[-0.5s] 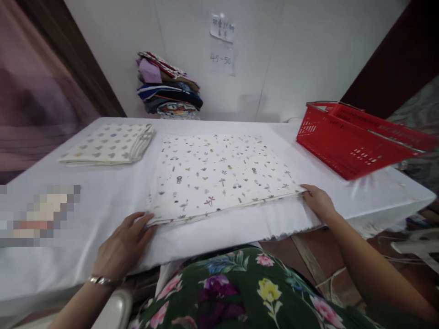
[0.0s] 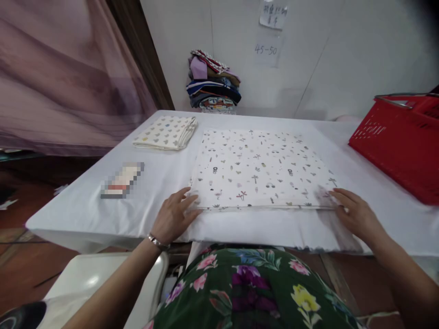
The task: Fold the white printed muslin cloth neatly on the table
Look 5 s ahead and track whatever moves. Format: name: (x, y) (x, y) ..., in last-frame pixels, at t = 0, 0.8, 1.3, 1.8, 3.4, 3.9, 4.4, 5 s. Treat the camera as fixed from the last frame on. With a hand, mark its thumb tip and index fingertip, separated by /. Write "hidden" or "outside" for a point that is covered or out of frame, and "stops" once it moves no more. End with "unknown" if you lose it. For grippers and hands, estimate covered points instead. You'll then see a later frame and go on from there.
white printed muslin cloth: (258, 166) (254, 163) (253, 163) (253, 162) (261, 162) (257, 155) (262, 89) (255, 127)
left hand: (199, 210)/(198, 197) (226, 201)/(227, 202) (225, 204)/(225, 201) (224, 204)/(225, 201) (199, 202)/(211, 196) (193, 184)/(204, 176) (203, 11)/(199, 17) (202, 141)/(208, 144)
right hand: (337, 205)/(328, 193) (295, 201)/(288, 198) (298, 206)/(290, 202) (296, 201)/(290, 200) unknown

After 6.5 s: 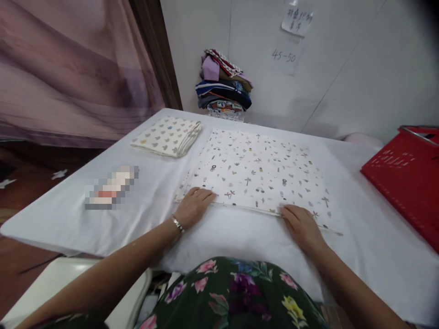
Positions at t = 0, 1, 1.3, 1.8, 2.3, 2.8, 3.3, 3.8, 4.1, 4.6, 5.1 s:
left hand: (208, 201)/(216, 197) (252, 206)/(250, 206) (253, 204)/(250, 205) (252, 211)/(249, 208) (251, 205)/(248, 205) (257, 212)/(253, 212) (258, 208)/(258, 208) (257, 208)/(258, 209) (254, 212)/(256, 208) (248, 206)/(252, 207) (253, 206)/(256, 205)
right hand: (288, 218)/(280, 211) (268, 208)/(264, 209) (271, 208)/(267, 210) (267, 215)/(267, 213) (270, 209)/(267, 209) (270, 207)/(267, 207) (271, 207)/(267, 205) (269, 212)/(265, 208) (271, 212)/(267, 207) (270, 211)/(265, 209) (289, 219)/(282, 209)

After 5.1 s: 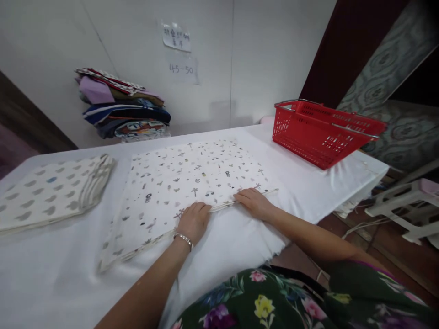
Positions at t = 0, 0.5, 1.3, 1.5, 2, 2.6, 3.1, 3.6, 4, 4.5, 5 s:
right hand: (242, 203)/(233, 199) (277, 190)/(277, 187) (277, 190)/(274, 189) (276, 189)/(273, 187) (274, 190)/(272, 191) (273, 188)/(269, 189) (269, 195)/(265, 191) (267, 192)/(264, 193) (265, 198)/(261, 196) (264, 197)/(260, 197) (250, 200)/(247, 200)

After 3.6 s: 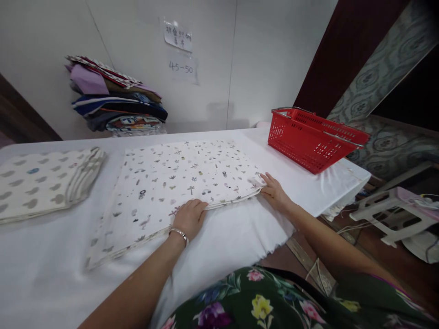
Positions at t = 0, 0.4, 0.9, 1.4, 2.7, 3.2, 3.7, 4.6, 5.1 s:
white printed muslin cloth: (186, 176) (186, 177) (187, 176) (187, 177) (184, 177) (191, 180) (199, 180) (191, 181) (186, 180)
left hand: (203, 210)/(207, 206) (204, 210)/(208, 207) (204, 210)/(208, 207) (204, 210)/(208, 207) (204, 210)/(208, 208) (207, 215)/(211, 214) (208, 217)/(211, 214) (152, 244)/(151, 237) (106, 260)/(97, 268)
right hand: (263, 193)/(259, 193) (260, 198)/(257, 196) (259, 198)/(256, 198) (246, 200)/(243, 200) (271, 190)/(269, 185) (278, 191)/(276, 188) (263, 197)/(258, 182) (219, 224)/(208, 209) (169, 252)/(158, 238)

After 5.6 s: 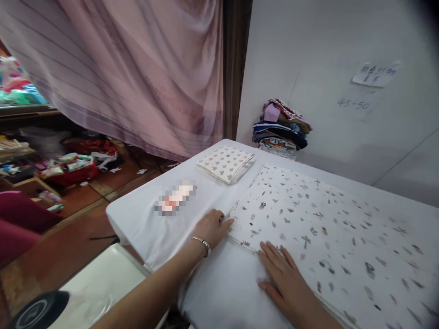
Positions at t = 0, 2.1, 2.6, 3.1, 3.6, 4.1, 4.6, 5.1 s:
white printed muslin cloth: (321, 224) (312, 224) (313, 226) (318, 228) (319, 227) (328, 232) (332, 250) (328, 241)
left hand: (231, 219)/(224, 222) (233, 209)/(227, 206) (233, 214)/(226, 203) (229, 218)/(225, 204) (229, 219)/(226, 204) (227, 216)/(222, 207) (216, 235)/(218, 233) (219, 233)/(220, 232)
right hand: (261, 284)/(256, 253) outside unknown

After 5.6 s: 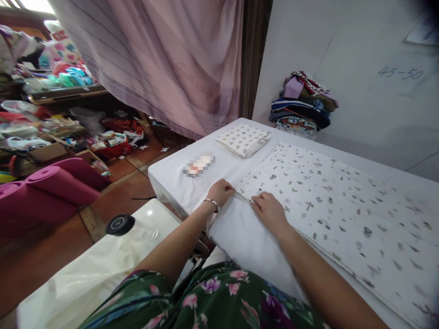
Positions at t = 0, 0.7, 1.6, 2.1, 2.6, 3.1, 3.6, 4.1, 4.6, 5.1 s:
left hand: (232, 191)/(233, 192) (230, 191)/(231, 192) (232, 192)/(234, 190) (233, 191)/(235, 191) (233, 191)/(233, 191) (233, 190)/(232, 193) (232, 192)/(232, 193) (233, 191)/(234, 188) (237, 189)/(236, 183) (235, 187)/(234, 183)
right hand: (252, 202)/(251, 202) (251, 200)/(250, 199) (244, 192)/(242, 192) (246, 191)/(243, 191) (244, 193)/(242, 194) (246, 191)/(243, 189) (243, 193)/(241, 193) (242, 195)/(240, 194) (241, 198)/(238, 194) (284, 227)/(276, 220)

